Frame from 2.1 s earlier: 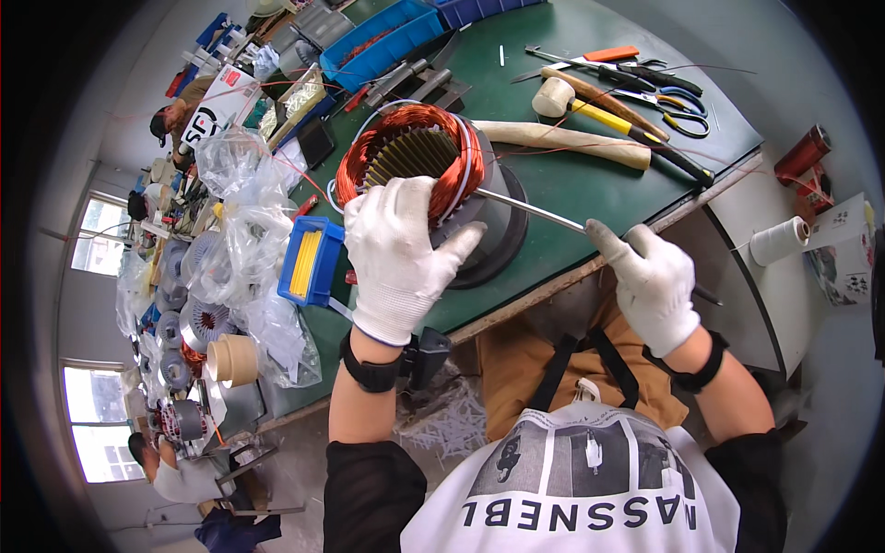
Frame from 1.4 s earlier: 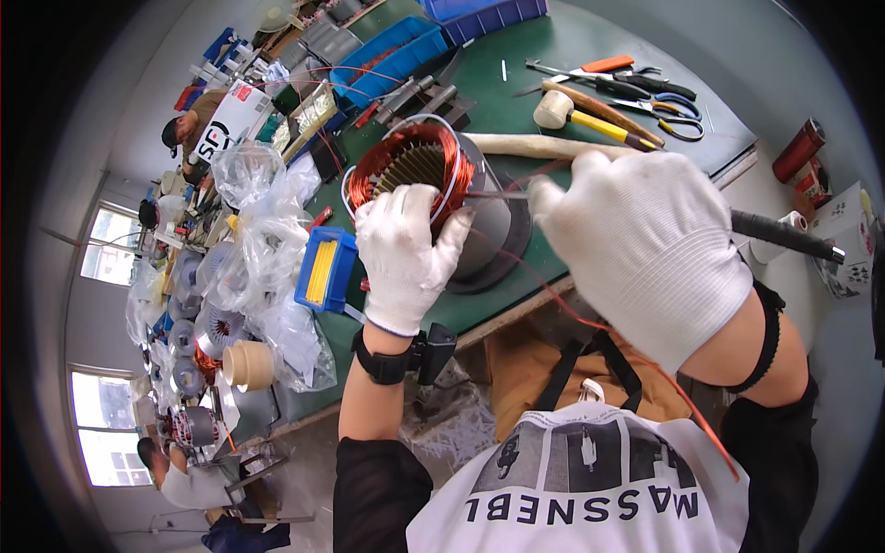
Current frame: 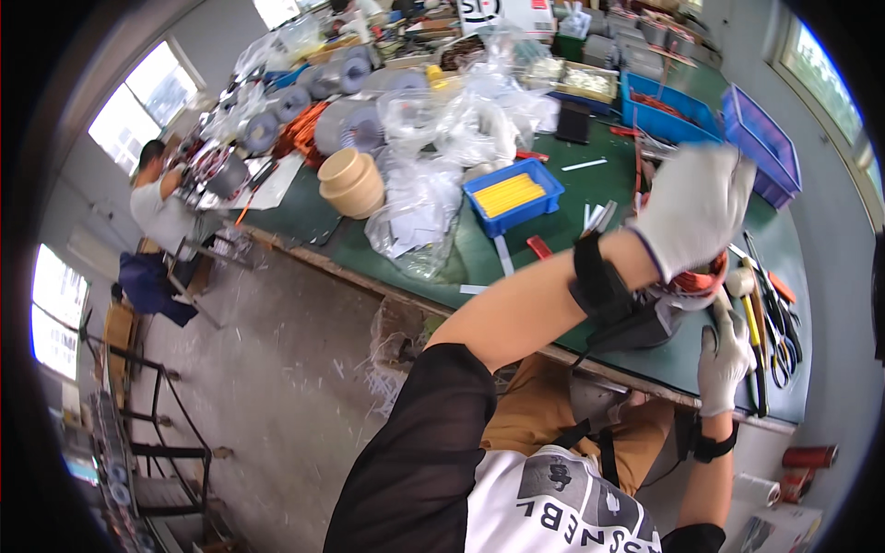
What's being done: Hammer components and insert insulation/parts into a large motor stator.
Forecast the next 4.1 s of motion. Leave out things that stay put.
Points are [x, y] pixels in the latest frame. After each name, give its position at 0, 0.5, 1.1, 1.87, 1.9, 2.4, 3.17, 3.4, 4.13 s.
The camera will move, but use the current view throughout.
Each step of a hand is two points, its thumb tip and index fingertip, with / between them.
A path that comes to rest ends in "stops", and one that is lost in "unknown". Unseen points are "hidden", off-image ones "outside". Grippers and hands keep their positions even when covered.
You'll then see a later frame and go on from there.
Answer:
metal rod tool with black handle: [719, 339] [722, 318] stops
clear plastic bag of insulation papers: [415, 221] [420, 220] [416, 211] [429, 208] [432, 208] [423, 211] stops
stack of white insulation papers: hidden hidden hidden hidden hidden [402, 287] [634, 350] [647, 352] [635, 349]
left hand: [743, 183]/[734, 180] [410, 216]/[406, 216] [403, 226]/[391, 220] [451, 195]/[452, 185] [452, 190]/[452, 186] [400, 298]/[411, 279] [646, 367]/[631, 317] [635, 368]/[638, 321] [640, 343]/[641, 338]
right hand: [711, 332]/[720, 307] [637, 368]/[640, 355] [662, 350]/[675, 316] [634, 389]/[639, 365] [632, 388]/[637, 364] [592, 372]/[587, 359] [632, 364]/[616, 355] [643, 362]/[624, 354] [637, 371]/[626, 364]

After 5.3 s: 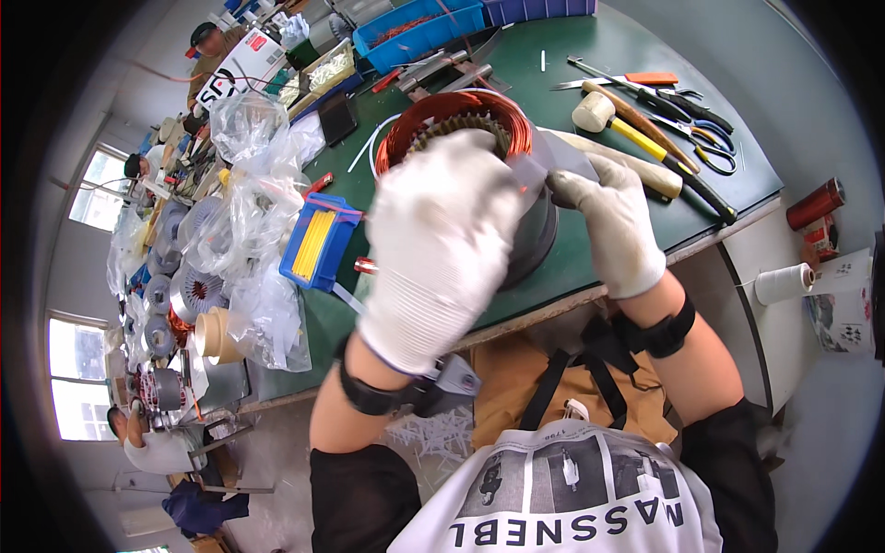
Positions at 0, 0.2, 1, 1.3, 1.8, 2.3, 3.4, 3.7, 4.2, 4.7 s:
stack of white insulation papers: [523, 176] [407, 99] [424, 117] [426, 116] [433, 117] [435, 114] [439, 117] stops
white insulation paper piece: [567, 159] [560, 133] [533, 104] [529, 101] [532, 97] [527, 92] [520, 90] [527, 91] [499, 89] [476, 90]
left hand: [503, 189]/[496, 166] [402, 110]/[410, 110] [417, 123]/[416, 124] [420, 124]/[416, 124] [426, 129]/[420, 125] [426, 126]/[424, 124] [430, 126]/[429, 122] [436, 127]/[431, 123] stops
right hand: [552, 178]/[542, 164] [549, 148]/[543, 144] [536, 114]/[540, 118] [536, 110]/[536, 112] [545, 111]/[543, 118] [543, 111]/[544, 115] [537, 108]/[537, 120] [548, 110]/[550, 125] [532, 107]/[537, 117] [487, 79]/[491, 86]

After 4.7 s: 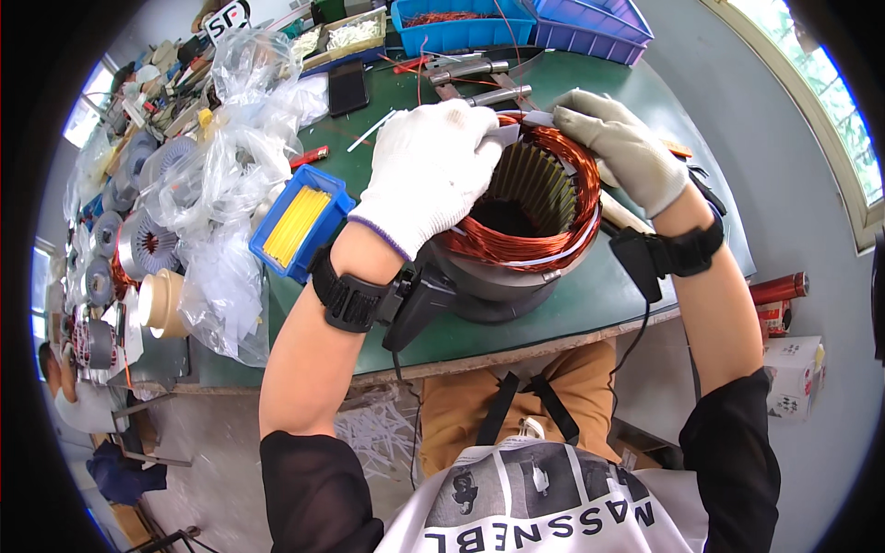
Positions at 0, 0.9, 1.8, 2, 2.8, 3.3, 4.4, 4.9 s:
stack of white insulation papers: [503, 135] [509, 92] [554, 110] [561, 110] [535, 106] [527, 109] [422, 229] [467, 309]
left hand: [498, 141]/[488, 133] [501, 102]/[493, 91] [564, 133]/[549, 115] [572, 131]/[555, 112] [536, 122]/[532, 114] [532, 122]/[533, 111] [430, 251]/[456, 232] [499, 316]/[504, 305]
right hand: [561, 113]/[555, 119] [547, 111]/[532, 119] [592, 153]/[583, 155] [595, 154]/[586, 152] [552, 125]/[543, 128] [546, 126]/[542, 129] [576, 151]/[564, 137] [566, 302]/[570, 265]

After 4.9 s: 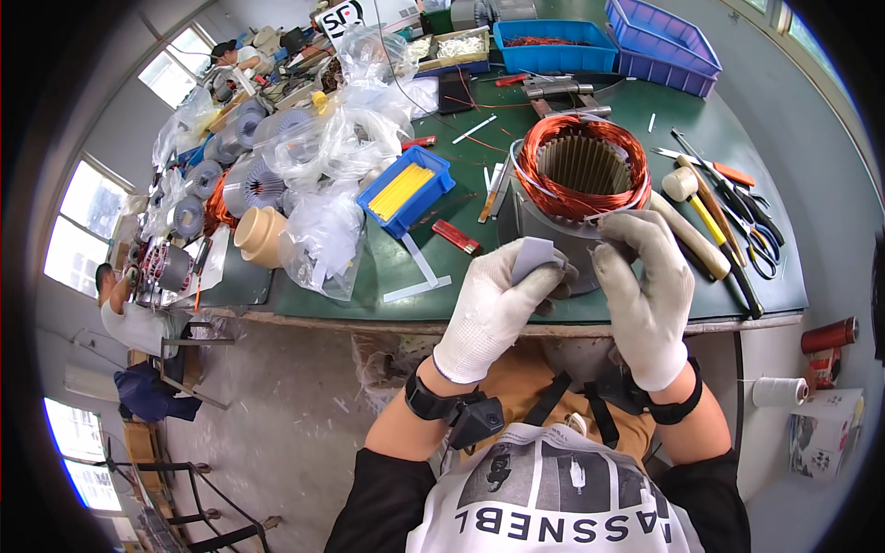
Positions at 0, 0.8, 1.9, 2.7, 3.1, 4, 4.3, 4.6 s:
stack of white insulation papers: [534, 259] [506, 228] [530, 266] [547, 204] [588, 215] [617, 103] [681, 145] [698, 79]
white insulation paper piece: hidden hidden [582, 276] [685, 292] [628, 254] [651, 206] stops
left hand: [558, 266]/[564, 263] [522, 231]/[526, 237] [556, 276]/[562, 285] [551, 223]/[557, 181] [588, 234]/[584, 198] [603, 106]/[598, 109] [656, 156]/[653, 164] [671, 85]/[693, 89]
right hand: [609, 250]/[613, 220] [799, 271]/[782, 152] [602, 279]/[597, 251] [683, 295]/[659, 292] [630, 261]/[622, 278] [657, 203]/[650, 211] [649, 208]/[642, 213] [649, 190]/[638, 190]

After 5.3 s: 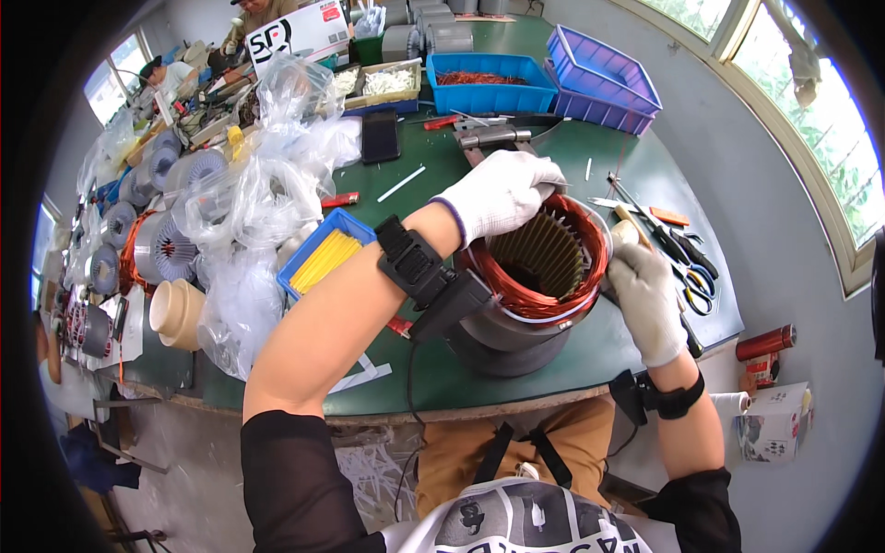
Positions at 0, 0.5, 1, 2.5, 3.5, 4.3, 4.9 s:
stack of white insulation papers: [553, 185] [551, 187] [549, 178] [563, 183] [560, 183] [591, 191] [584, 192]
white insulation paper piece: [608, 263] [611, 249] [601, 225] [608, 222] hidden hidden hidden
left hand: [546, 187]/[558, 185] [536, 191]/[553, 183] [532, 180]/[548, 176] [546, 190]/[558, 185] [542, 188]/[553, 181] [578, 201]/[587, 198] [569, 205]/[565, 204]
right hand: [613, 258]/[605, 261] [617, 257]/[612, 256] [605, 240]/[596, 246] [608, 248]/[604, 257] [594, 205]/[580, 214] [613, 225]/[609, 229] [604, 232]/[592, 223]

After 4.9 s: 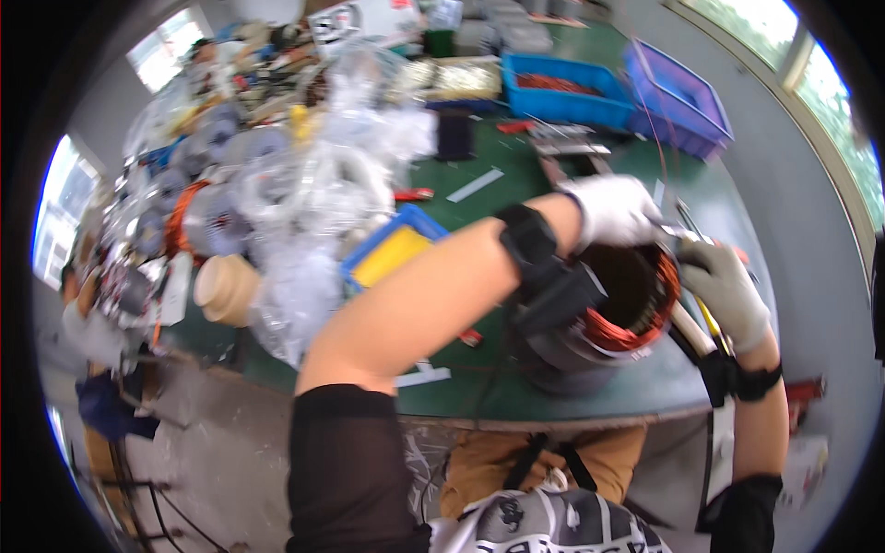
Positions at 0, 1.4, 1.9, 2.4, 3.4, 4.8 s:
motor stator with copper windings: [608, 304] [608, 304] [617, 309] [612, 310] [649, 333] [649, 333]
stack of white insulation papers: [669, 228] [672, 220] [669, 218] [655, 212] [672, 239] [611, 414]
left hand: [654, 239]/[649, 236] [666, 236]/[646, 236] [658, 229]/[651, 231] [650, 223]/[641, 217] [676, 271]/[661, 282] [588, 414]/[596, 395]
right hand: [684, 273]/[673, 262] [693, 276]/[685, 269] [668, 236]/[656, 230] [657, 254]/[661, 236] [711, 269]/[726, 241] [655, 367]/[646, 380]

